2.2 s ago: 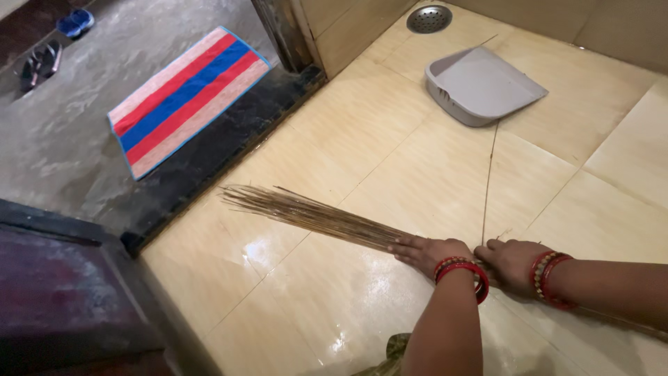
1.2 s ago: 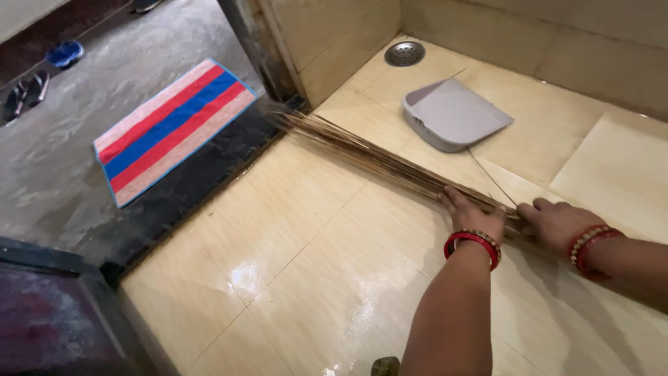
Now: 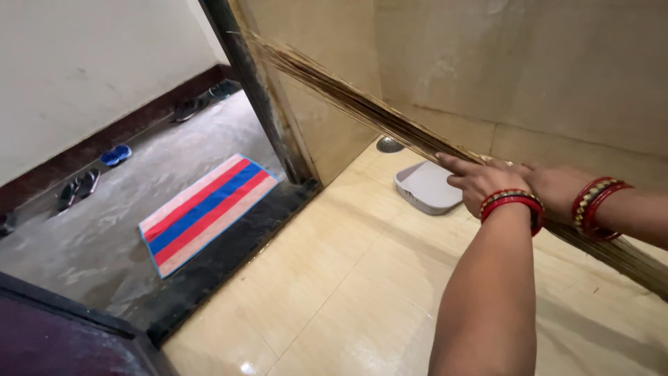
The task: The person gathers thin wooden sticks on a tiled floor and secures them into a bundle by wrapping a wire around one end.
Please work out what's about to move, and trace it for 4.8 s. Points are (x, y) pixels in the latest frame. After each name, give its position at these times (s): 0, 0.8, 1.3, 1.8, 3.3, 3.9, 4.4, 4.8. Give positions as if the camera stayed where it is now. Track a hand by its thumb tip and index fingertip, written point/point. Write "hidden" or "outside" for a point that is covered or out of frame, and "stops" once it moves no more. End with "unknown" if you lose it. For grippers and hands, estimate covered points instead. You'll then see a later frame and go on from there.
bundle of thin wooden sticks: (459, 162) (452, 143) (464, 158) (450, 166) (462, 258) (484, 238) (456, 269) (481, 243)
left hand: (491, 162)/(434, 159) (474, 139)/(410, 138) (485, 153)/(420, 157) (481, 163)/(426, 162) (484, 268)/(485, 261) (511, 248)/(473, 234) (472, 266)/(429, 257) (505, 251)/(466, 237)
right hand: (514, 204)/(510, 172) (514, 178)/(518, 152) (523, 183)/(524, 164) (504, 204)/(511, 195) (508, 284)/(517, 278) (532, 275)/(541, 270) (481, 290)/(486, 281) (515, 266)/(527, 264)

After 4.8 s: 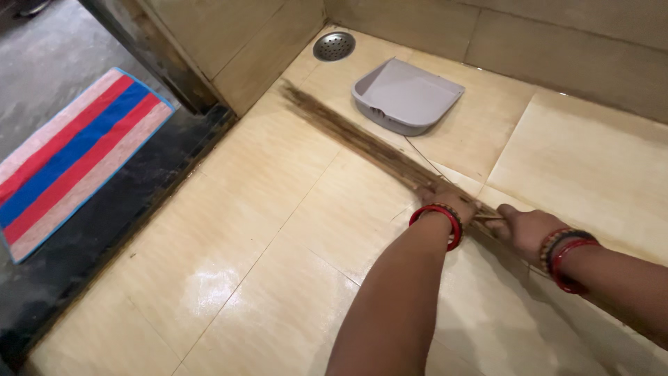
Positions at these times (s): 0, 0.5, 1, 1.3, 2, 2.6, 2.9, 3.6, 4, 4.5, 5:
bundle of thin wooden sticks: (449, 194) (474, 189) (418, 221) (433, 210) (468, 186) (407, 227) (427, 202) (455, 206) (422, 216) (441, 189) (463, 205)
left hand: (478, 204)/(431, 184) (500, 198)/(446, 176) (432, 221)/(401, 206) (467, 210)/(453, 214) (501, 174)/(437, 165) (413, 221)/(376, 205) (447, 214)/(406, 187) (471, 195)/(419, 184) (427, 202)/(382, 194) (455, 193)/(417, 170) (500, 204)/(442, 195)
right hand: (490, 226)/(503, 219) (522, 227)/(537, 227) (451, 249)/(462, 239) (477, 235)/(486, 228) (507, 212)/(516, 198) (442, 254)/(453, 240) (476, 234)/(489, 225) (508, 248)/(514, 234) (456, 236)/(467, 226) (490, 225)/(504, 218) (530, 246)/(537, 227)

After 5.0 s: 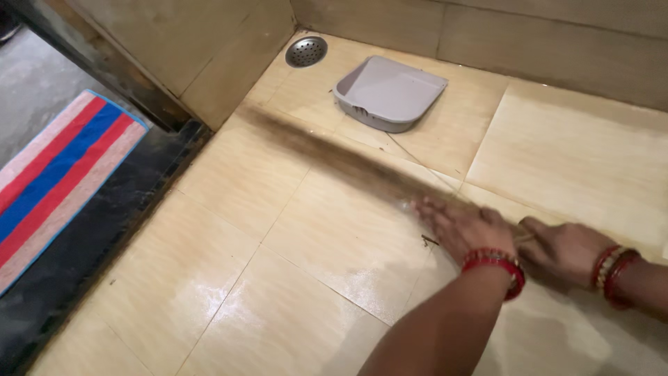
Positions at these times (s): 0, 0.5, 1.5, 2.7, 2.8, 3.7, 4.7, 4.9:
bundle of thin wooden sticks: (449, 209) (439, 265) (464, 176) (435, 208) (438, 198) (438, 192) (422, 246) (422, 213)
left hand: (484, 206)/(426, 201) (457, 260)/(403, 256) (507, 173)/(456, 171) (464, 206)/(416, 193) (470, 198)/(429, 184) (470, 181)/(417, 175) (432, 233)/(387, 225) (447, 211)/(402, 192)
right hand: (520, 246)/(527, 225) (494, 292)/(504, 280) (504, 195)/(512, 195) (484, 231)/(495, 222) (493, 222)/(507, 215) (480, 230)/(493, 200) (507, 284)/(492, 252) (507, 253)/(495, 223)

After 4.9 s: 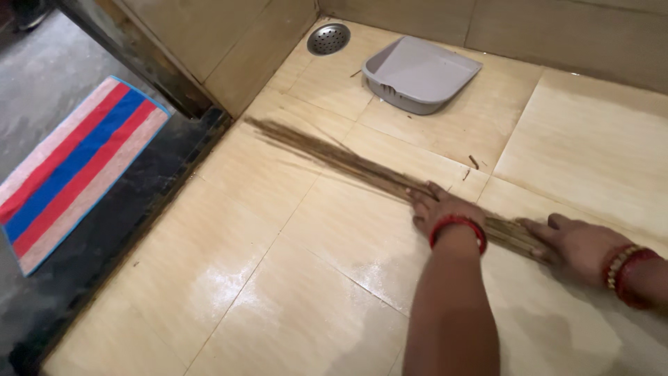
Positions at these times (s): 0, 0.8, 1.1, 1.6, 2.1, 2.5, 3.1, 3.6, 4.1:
bundle of thin wooden sticks: (444, 205) (499, 168) (503, 168) (427, 248) (419, 216) (452, 196) (435, 199) (395, 231) (361, 277)
left hand: (471, 204)/(423, 183) (550, 179)/(504, 164) (549, 177)/(493, 156) (435, 224)/(383, 219) (448, 209)/(400, 195) (491, 207)/(452, 176) (441, 185)/(395, 174) (404, 223)/(365, 212) (382, 254)/(330, 251)
right hand: (534, 251)/(522, 218) (559, 214)/(557, 180) (571, 214)/(568, 186) (506, 274)/(484, 251) (498, 247)/(477, 215) (547, 235)/(536, 203) (531, 251)/(527, 205) (460, 255)/(459, 230) (418, 296)/(410, 278)

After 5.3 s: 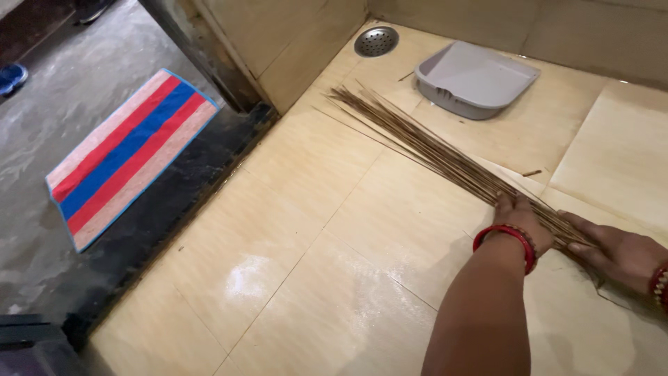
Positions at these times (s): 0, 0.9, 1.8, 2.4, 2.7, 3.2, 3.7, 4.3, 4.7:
bundle of thin wooden sticks: (511, 201) (463, 207) (527, 198) (463, 217) (483, 196) (526, 195) (537, 197) (550, 212) (488, 236)
left hand: (544, 233)/(508, 191) (488, 209)/(437, 187) (556, 215)/(520, 183) (483, 211)/(442, 188) (512, 196)/(472, 171) (565, 204)/(526, 172) (559, 214)/(521, 186) (587, 232)/(533, 201) (507, 217)/(448, 199)
right hand: (569, 247)/(565, 217) (516, 239)/(500, 211) (578, 244)/(576, 211) (500, 241)/(490, 215) (525, 227)/(519, 202) (587, 241)/(581, 209) (583, 257)/(628, 216) (604, 278)/(647, 275) (551, 297)/(573, 277)

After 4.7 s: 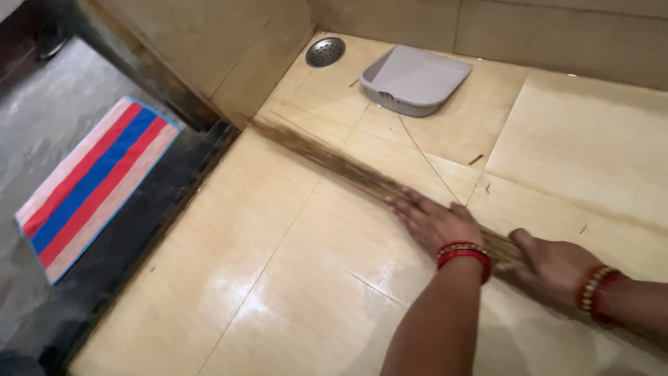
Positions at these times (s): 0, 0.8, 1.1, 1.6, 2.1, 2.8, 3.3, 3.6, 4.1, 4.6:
bundle of thin wooden sticks: (438, 219) (368, 267) (363, 271) (368, 269) (367, 266) (368, 262) (377, 260) (424, 222) (484, 199) (423, 238)
left hand: (451, 200)/(398, 189) (376, 247)/(325, 258) (372, 256)/(326, 262) (399, 267)/(333, 255) (401, 268)/(340, 252) (384, 262)/(342, 250) (417, 263)/(361, 245) (469, 237)/(423, 207) (532, 227)/(486, 190) (430, 212)/(382, 218)
right hand: (498, 269)/(517, 248) (436, 274)/(442, 267) (429, 273)/(438, 271) (432, 274)/(443, 269) (425, 273)/(438, 269) (423, 270)/(438, 271) (441, 267)/(455, 264) (502, 246)/(522, 243) (543, 224)/(564, 230) (486, 259)/(493, 259)

